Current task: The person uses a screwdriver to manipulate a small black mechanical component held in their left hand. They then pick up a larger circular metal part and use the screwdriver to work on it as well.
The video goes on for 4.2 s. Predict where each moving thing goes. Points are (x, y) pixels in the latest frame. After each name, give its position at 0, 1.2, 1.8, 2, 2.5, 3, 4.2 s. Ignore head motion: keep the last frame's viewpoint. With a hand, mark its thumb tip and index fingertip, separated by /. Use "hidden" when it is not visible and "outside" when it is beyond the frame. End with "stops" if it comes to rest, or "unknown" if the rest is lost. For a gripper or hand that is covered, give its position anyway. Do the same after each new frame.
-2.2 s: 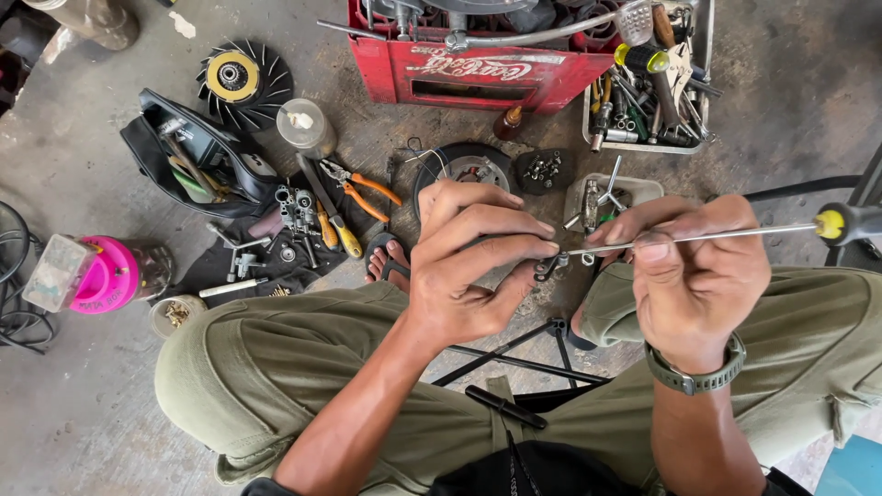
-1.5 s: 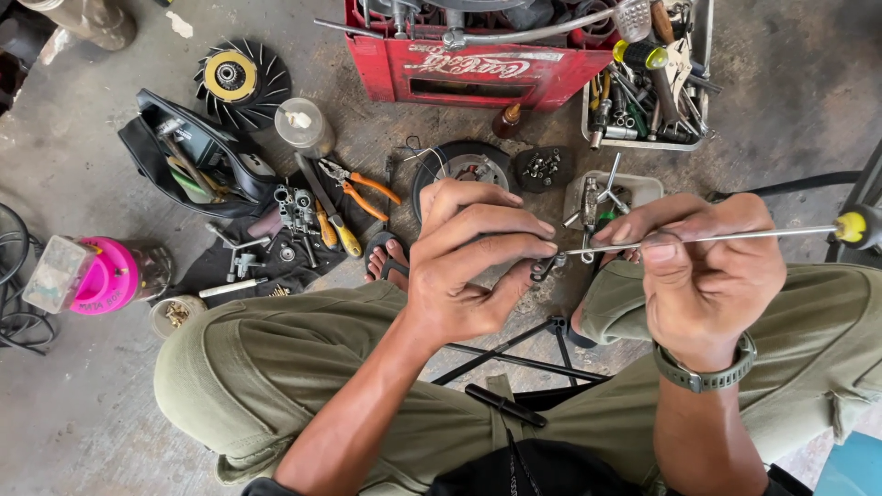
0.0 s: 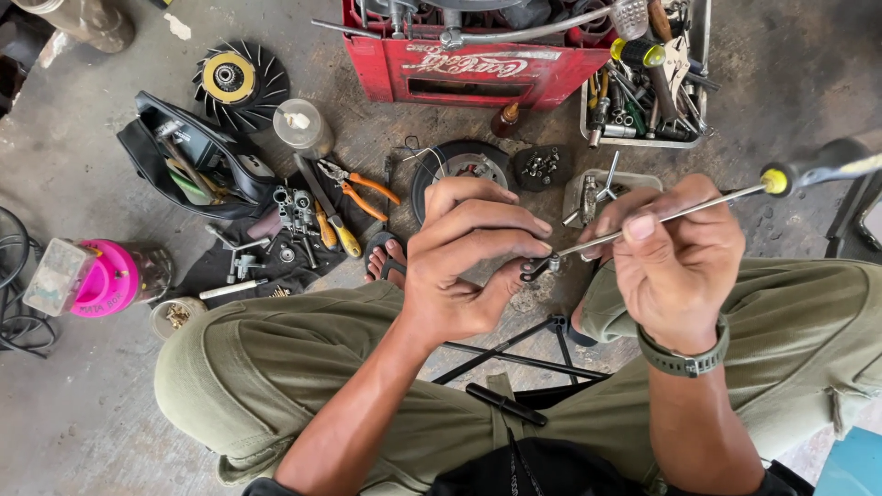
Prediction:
screwdriver with black and yellow handle: (744, 192) (775, 209) (775, 300) (779, 298) (768, 346) (789, 315) (770, 355)
small black metal lever component: (540, 267) (531, 249) (540, 228) (540, 230) (543, 235) stops
left hand: (527, 252)/(545, 250) (527, 252)/(528, 234) (532, 231)/(537, 213) (543, 236)/(539, 218) (550, 246)/(540, 223) (555, 247)/(546, 228) (552, 248)/(530, 245)
right hand: (643, 219)/(648, 223) (674, 213)/(688, 211) (657, 265)/(660, 271) (657, 260)/(655, 277) (621, 267)/(668, 272) (654, 254)/(692, 267) (628, 269)/(675, 290)

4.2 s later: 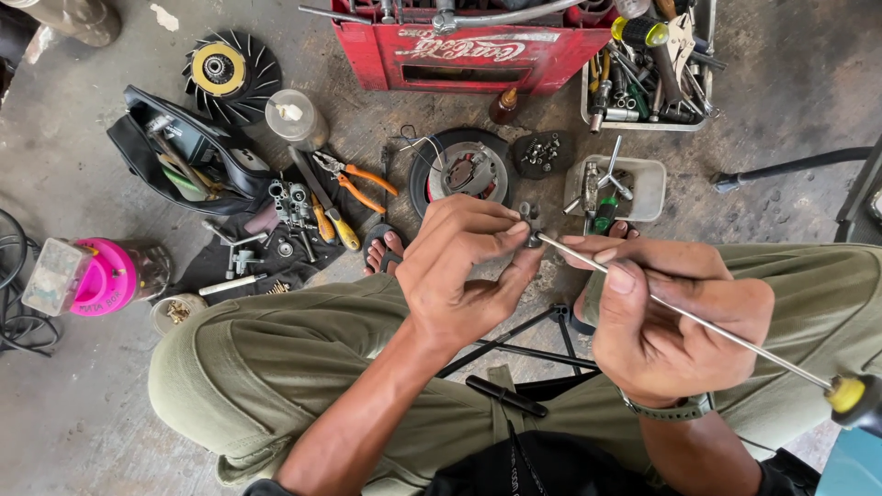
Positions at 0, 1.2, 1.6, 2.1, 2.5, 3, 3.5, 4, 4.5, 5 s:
screwdriver with black and yellow handle: (772, 357) (628, 357) (681, 327) (704, 334) (792, 318) (801, 355) (787, 382) (812, 399) (776, 389) (840, 337)
small black metal lever component: (531, 236) (536, 245) (552, 254) (609, 237) (664, 231) (672, 269) (662, 283) (659, 297) (656, 292) (565, 219)
left hand: (542, 244)/(519, 241) (549, 261)/(529, 241) (543, 270)/(543, 239) (551, 252)/(551, 209) (576, 253)/(592, 230) (638, 280)/(670, 248) (637, 275)/(650, 257) (645, 299)/(653, 263) (659, 308)/(664, 267) (549, 219)/(575, 222)
right hand: (622, 265)/(671, 288) (593, 265)/(562, 235) (642, 245)/(624, 211) (621, 252)/(625, 220) (691, 236)/(679, 208) (711, 268)/(678, 260) (697, 274)/(676, 287) (730, 303)/(678, 296) (672, 308)/(675, 284) (742, 287)/(682, 284)

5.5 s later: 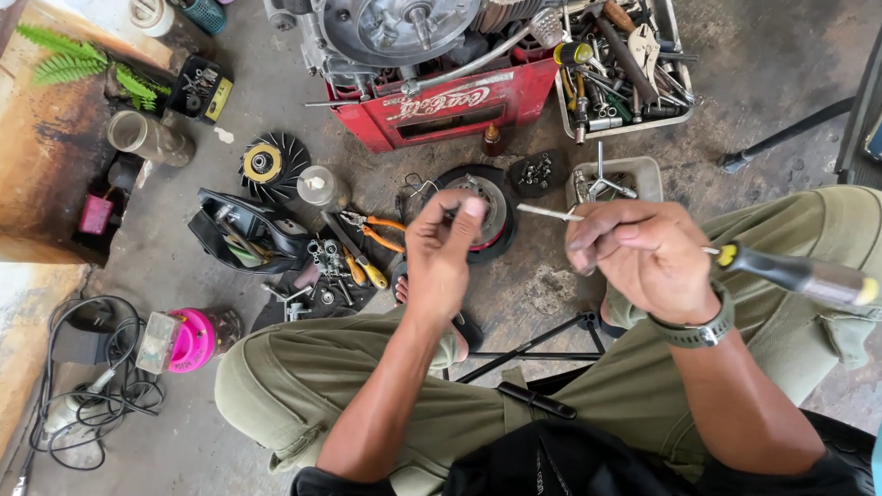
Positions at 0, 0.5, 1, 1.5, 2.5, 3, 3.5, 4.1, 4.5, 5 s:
screwdriver with black and yellow handle: (710, 252) (793, 235) (676, 293) (629, 314) (637, 314) (630, 321) (656, 331) (740, 276) (738, 361) (696, 386)
small black metal lever component: (492, 222) (503, 237) (513, 252) (513, 258) (551, 249) (547, 259) (546, 272) (529, 270) (524, 259) (529, 256)
left hand: (480, 203)/(490, 212) (532, 239)/(519, 259) (496, 224)/(545, 241) (488, 229)/(552, 230) (539, 263)/(539, 230) (538, 270)/(539, 242) (524, 278)/(533, 258) (508, 271)/(520, 252) (507, 262)/(517, 238) (505, 260)/(523, 240)
right hand: (623, 229)/(578, 235) (708, 175)/(672, 172) (603, 232)/(583, 213) (570, 255)/(563, 224) (565, 261)/(573, 242) (559, 273)/(571, 252) (585, 281)/(583, 264) (644, 268)/(655, 249) (605, 304)/(625, 300) (561, 294)/(594, 301)

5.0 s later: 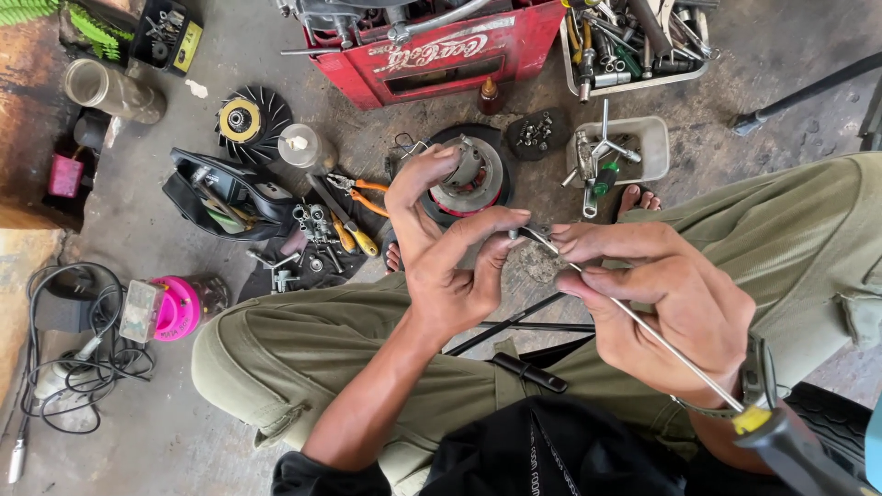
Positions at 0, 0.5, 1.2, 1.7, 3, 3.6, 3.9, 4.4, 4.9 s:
screwdriver with black and yellow handle: (717, 389) (754, 387) (740, 375) (747, 382) (682, 347) (819, 367) (788, 347) (800, 356) (697, 346)
small black metal lever component: (528, 233) (525, 237) (526, 254) (525, 259) (507, 224) (488, 228) (493, 233) (492, 228) (505, 228)
left hand: (500, 238)/(521, 213) (496, 240)/(517, 217) (502, 252)/(517, 227) (493, 256)/(517, 236) (487, 217)/(501, 203) (483, 226)/(493, 212) (484, 233)/(494, 216) (486, 229)/(492, 212) (490, 230)/(504, 212)
right hand: (564, 278)/(601, 287) (584, 280)/(612, 289) (587, 289)/(605, 300) (596, 298)/(603, 301) (548, 263)/(580, 274) (628, 278)/(651, 284) (609, 275)/(637, 273) (604, 283)/(631, 278) (552, 262)/(576, 276)

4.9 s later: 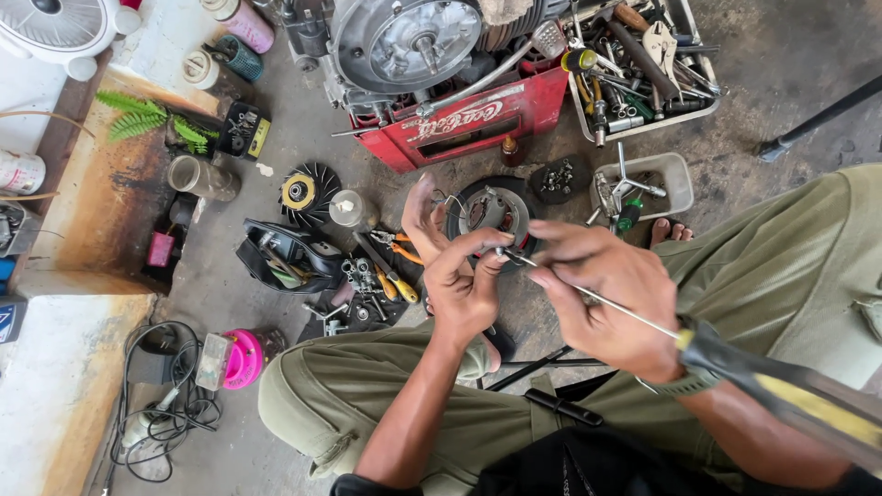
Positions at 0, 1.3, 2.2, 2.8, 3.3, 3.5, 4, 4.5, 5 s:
screwdriver with black and yellow handle: (675, 335) (705, 139) (538, 158) (709, 102) (728, 94) (739, 89) (705, 103) (692, 107) (670, 102)
small black metal lever component: (510, 254) (491, 221) (532, 203) (657, 147) (674, 134) (676, 131) (647, 149) (636, 153) (603, 177)
round gray metal housing with bracket: (485, 212) (485, 212) (485, 212) (485, 212) (485, 212) (491, 202) (491, 208) (489, 208) (533, 206)
left hand: (495, 255)/(510, 242) (497, 230)/(493, 215) (534, 212)/(532, 200) (472, 190)/(464, 211) (504, 215)/(474, 209) (503, 215)/(463, 213) (503, 219)/(468, 206) (500, 217)/(475, 204) (538, 234)/(521, 162)
right hand: (544, 275)/(568, 285) (591, 190)/(601, 199) (541, 207)/(527, 183) (674, 137)/(660, 134) (695, 128)/(685, 129) (698, 125)/(693, 137) (662, 140)/(664, 150) (652, 143)/(651, 149) (615, 171)/(627, 166)

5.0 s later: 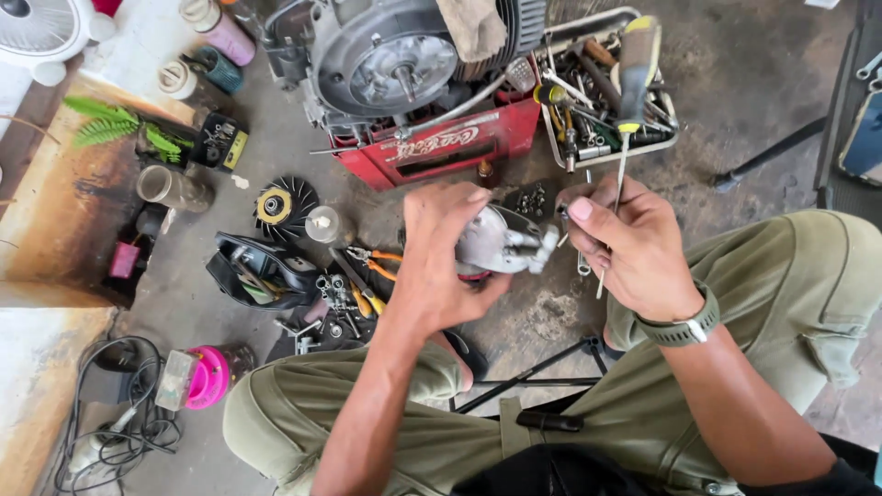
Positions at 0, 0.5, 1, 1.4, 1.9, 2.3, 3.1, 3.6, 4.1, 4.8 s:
screwdriver with black and yellow handle: (624, 149) (587, 136) (586, 139) (489, 179) (416, 211) (400, 186) (394, 203) (671, 238) (662, 330) (649, 377)
small black metal lever component: (565, 212) (546, 206) (551, 181) hidden hidden hidden hidden hidden hidden hidden
round gray metal housing with bracket: (496, 242) (428, 290) (386, 229) (391, 257) (401, 228) (400, 182) (409, 246) (413, 280) (468, 307) (479, 306)
left hand: (505, 262)/(489, 196) (471, 296)/(449, 280) (426, 255)/(372, 189) (373, 247)/(416, 198) (390, 216)/(410, 190) (398, 203)/(406, 176) (434, 241)/(451, 205) (445, 284)/(459, 252) (447, 279)/(490, 256) (462, 266)/(505, 252)
right hand: (576, 207)/(586, 203) (565, 208)/(541, 197) (568, 171)/(555, 172) (514, 209)/(499, 211) (519, 177)/(510, 166) (530, 195)/(534, 186) (497, 238)/(497, 245) (592, 271)/(575, 268) (540, 326)/(526, 315) (536, 335)/(520, 326)

